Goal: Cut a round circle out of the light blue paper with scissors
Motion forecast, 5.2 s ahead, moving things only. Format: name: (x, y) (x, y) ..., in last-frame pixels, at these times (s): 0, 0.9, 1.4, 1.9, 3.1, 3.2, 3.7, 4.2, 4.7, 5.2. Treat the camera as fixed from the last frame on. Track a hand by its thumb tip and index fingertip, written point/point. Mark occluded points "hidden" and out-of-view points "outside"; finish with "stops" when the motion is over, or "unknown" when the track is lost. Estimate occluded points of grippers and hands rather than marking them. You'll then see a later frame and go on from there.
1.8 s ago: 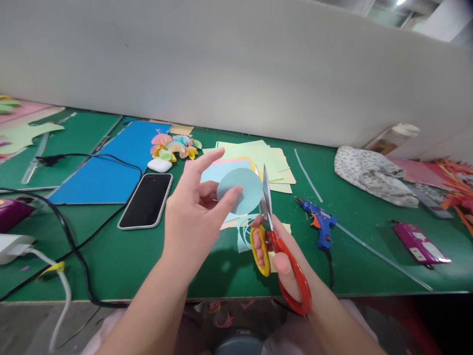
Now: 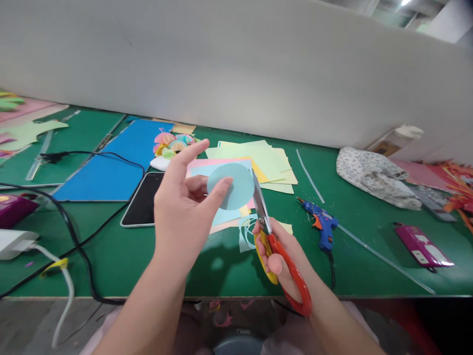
left hand: (230, 179)/(207, 145) (224, 176)/(201, 143) (242, 186)/(207, 137) (245, 194)/(223, 143) (245, 192)/(223, 144) (244, 191)/(222, 143) (241, 188)/(216, 143) (238, 184)/(213, 141) (238, 181)/(205, 139) (242, 189)/(219, 144)
right hand: (271, 247)/(252, 237) (275, 269)/(253, 241) (262, 241)/(249, 236) (259, 234)/(247, 233) (270, 253)/(253, 236) (273, 258)/(253, 237) (271, 264)/(253, 238) (277, 269)/(254, 240) (272, 265)/(255, 240) (263, 232)/(253, 234)

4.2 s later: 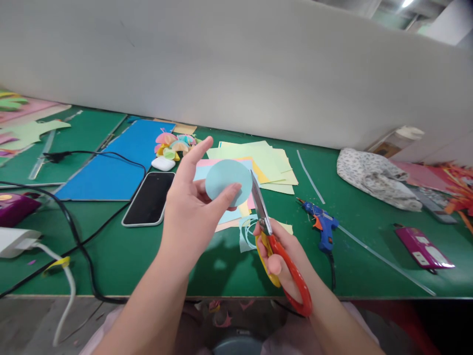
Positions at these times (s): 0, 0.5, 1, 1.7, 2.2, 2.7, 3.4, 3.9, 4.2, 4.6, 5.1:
left hand: (238, 184)/(214, 141) (238, 181)/(207, 139) (243, 189)/(220, 145) (244, 190)/(225, 145) (243, 192)/(223, 146) (245, 191)/(226, 145) (241, 189)/(218, 144) (237, 184)/(214, 142) (236, 182)/(211, 141) (234, 179)/(206, 140) (243, 192)/(219, 143)
right hand: (277, 268)/(254, 239) (272, 265)/(255, 240) (263, 232)/(254, 234) (288, 268)/(255, 234) (267, 242)/(253, 235) (285, 266)/(254, 235) (282, 263)/(255, 236) (276, 263)/(255, 238) (274, 262)/(255, 239) (274, 267)/(256, 240) unknown

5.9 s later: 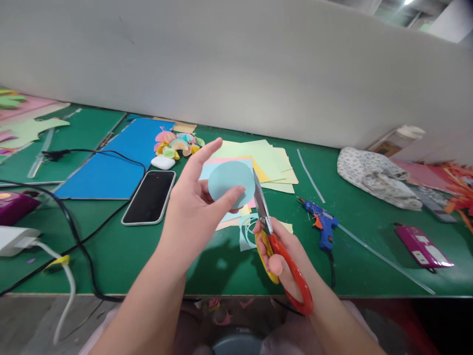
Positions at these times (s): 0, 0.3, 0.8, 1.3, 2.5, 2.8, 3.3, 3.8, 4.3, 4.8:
left hand: (243, 188)/(220, 142) (241, 187)/(219, 143) (241, 184)/(217, 141) (240, 181)/(215, 140) (244, 190)/(224, 144) (242, 189)/(223, 144) (238, 183)/(219, 142) (238, 181)/(215, 140) (236, 180)/(211, 137) (243, 190)/(224, 143)
right hand: (271, 257)/(253, 237) (270, 262)/(253, 237) (276, 268)/(254, 239) (275, 270)/(255, 240) (283, 264)/(255, 235) (279, 263)/(255, 235) (273, 259)/(254, 237) (276, 265)/(256, 239) (275, 267)/(256, 240) (260, 235)/(250, 234)

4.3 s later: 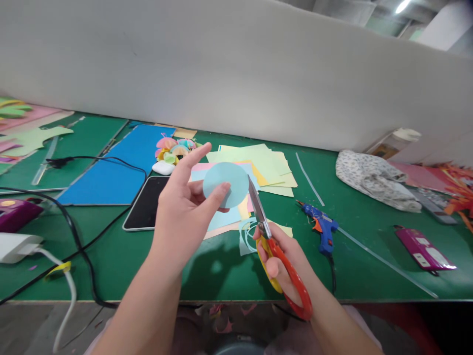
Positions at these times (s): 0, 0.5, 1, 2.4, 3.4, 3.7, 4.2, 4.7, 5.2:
light blue paper circle: (225, 185) (229, 191) (232, 194) (226, 187) (229, 189) (232, 190) (231, 189) (228, 187) (226, 185)
left hand: (234, 185)/(210, 145) (241, 195)/(222, 151) (243, 198)/(227, 155) (237, 188)/(218, 150) (239, 191)/(219, 151) (241, 195)/(223, 153) (238, 192)/(219, 152) (237, 187)/(217, 150) (234, 184)/(211, 148)
right hand: (272, 270)/(255, 244) (257, 239)/(249, 238) (260, 233)/(251, 238) (265, 261)/(253, 244) (261, 240)/(250, 238) (271, 246)/(251, 237) (262, 243)/(253, 240) (273, 261)/(252, 242) (262, 257)/(252, 243)

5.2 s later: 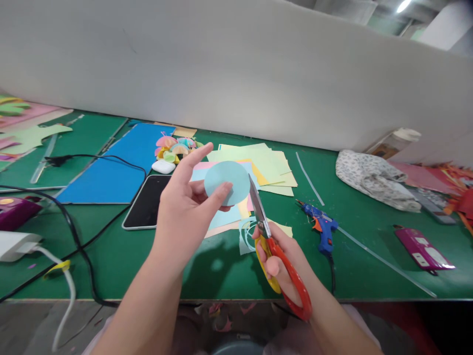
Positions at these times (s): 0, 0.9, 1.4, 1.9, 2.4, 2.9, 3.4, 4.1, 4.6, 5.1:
light blue paper circle: (227, 183) (234, 190) (232, 188) (230, 187) (227, 184) (232, 191) (235, 193) (235, 193) (233, 190) (229, 188)
left hand: (235, 183)/(212, 146) (240, 192)/(220, 150) (240, 191)/(219, 148) (237, 188)/(213, 146) (236, 185)/(209, 146) (244, 196)/(223, 150) (246, 198)/(228, 154) (245, 198)/(227, 153) (242, 196)/(224, 151) (239, 192)/(219, 149)
right hand: (264, 256)/(253, 242) (260, 232)/(253, 238) (260, 238)/(255, 240) (279, 267)/(256, 242) (273, 267)/(255, 243) (262, 234)/(251, 236) (261, 230)/(253, 236) (275, 257)/(253, 239) (277, 267)/(254, 240) (275, 262)/(255, 241)

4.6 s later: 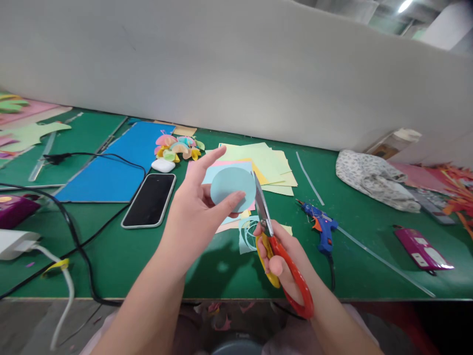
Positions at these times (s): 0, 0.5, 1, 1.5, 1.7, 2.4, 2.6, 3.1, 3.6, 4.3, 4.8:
light blue paper circle: (233, 189) (229, 186) (239, 190) (271, 212) (278, 222) (283, 228) (287, 221) (285, 215) (263, 198) (250, 189) (254, 191)
scissors with red and yellow handles: (271, 239) (270, 237) (274, 236) (315, 214) (318, 209) (314, 212) (322, 211) (324, 213) (301, 225) (277, 238) (279, 237)
left hand: (242, 195)/(225, 149) (239, 191)/(219, 148) (250, 191)/(237, 163) (280, 220)/(269, 189) (283, 230)/(274, 197) (269, 220)/(283, 221) (279, 201)/(277, 196) (294, 216)/(272, 187) (279, 196)/(267, 195) (255, 183)/(257, 187) (258, 187)/(258, 187)
right hand: (278, 267)/(254, 239) (276, 262)/(255, 240) (278, 244)/(253, 227) (294, 211)/(294, 207) (294, 215)/(298, 204) (295, 217)/(293, 206) (298, 218)/(301, 202) (300, 219)/(306, 203) (301, 238)/(277, 212) (266, 249)/(255, 221) (268, 247)/(256, 223)

